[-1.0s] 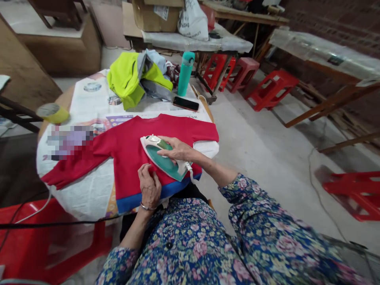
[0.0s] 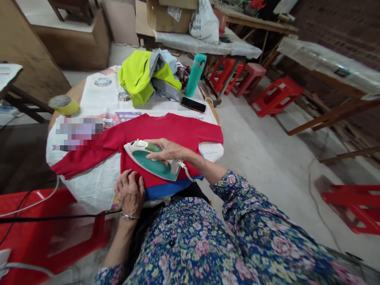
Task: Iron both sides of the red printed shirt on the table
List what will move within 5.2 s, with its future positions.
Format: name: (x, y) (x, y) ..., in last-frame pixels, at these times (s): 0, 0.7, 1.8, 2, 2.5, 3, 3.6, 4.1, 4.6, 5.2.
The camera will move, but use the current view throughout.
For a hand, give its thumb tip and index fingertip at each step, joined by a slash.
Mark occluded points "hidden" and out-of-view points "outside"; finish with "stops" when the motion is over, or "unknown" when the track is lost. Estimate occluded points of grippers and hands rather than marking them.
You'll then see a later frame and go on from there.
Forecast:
teal and white iron: (153, 159) (149, 156) (155, 158) (154, 174) (182, 176) (196, 166) (189, 142) (191, 140) (192, 147) (190, 142)
red shirt with blue hem: (156, 150) (156, 150) (156, 150) (156, 150) (156, 150) (159, 153) (152, 150) (154, 142) stops
left hand: (138, 178)/(137, 173) (133, 183)/(131, 172) (134, 178)/(135, 172) (132, 179)/(132, 170) (136, 179)/(137, 167) (160, 129)/(160, 122) (159, 119)/(159, 117) (157, 117)/(154, 108) (171, 114)/(173, 111) (167, 113)/(170, 107)
right hand: (141, 161)/(135, 149) (134, 156)/(130, 144) (140, 155)/(139, 144) (135, 174)/(134, 163) (178, 179)/(167, 158) (194, 164)/(192, 146) (184, 137)/(181, 124) (186, 136)/(187, 123) (188, 143)/(187, 131) (185, 138)/(186, 127)

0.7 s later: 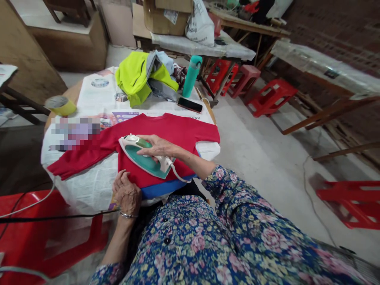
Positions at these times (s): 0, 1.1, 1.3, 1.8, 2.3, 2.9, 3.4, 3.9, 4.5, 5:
teal and white iron: (146, 155) (153, 157) (151, 173) (180, 175) (193, 165) (186, 142) (188, 140) (189, 146) (186, 142) (186, 142)
red shirt with blue hem: (153, 149) (153, 149) (153, 149) (153, 149) (156, 153) (150, 150) (151, 142) (152, 144) (151, 141) (147, 145)
left hand: (131, 183)/(128, 172) (132, 178)/(132, 172) (130, 179)/(129, 170) (134, 179)/(134, 167) (157, 129)/(157, 122) (156, 119)/(156, 117) (154, 117)/(151, 109) (168, 114)/(170, 111) (163, 114)/(166, 108) (140, 115)/(133, 111)
right hand: (131, 155)/(127, 144) (137, 155)/(136, 144) (133, 173)/(132, 162) (175, 178)/(164, 157) (191, 163)/(189, 145) (180, 137)/(178, 124) (182, 135)/(184, 123) (185, 142)/(183, 131) (182, 137)/(183, 126) (180, 136)/(180, 123)

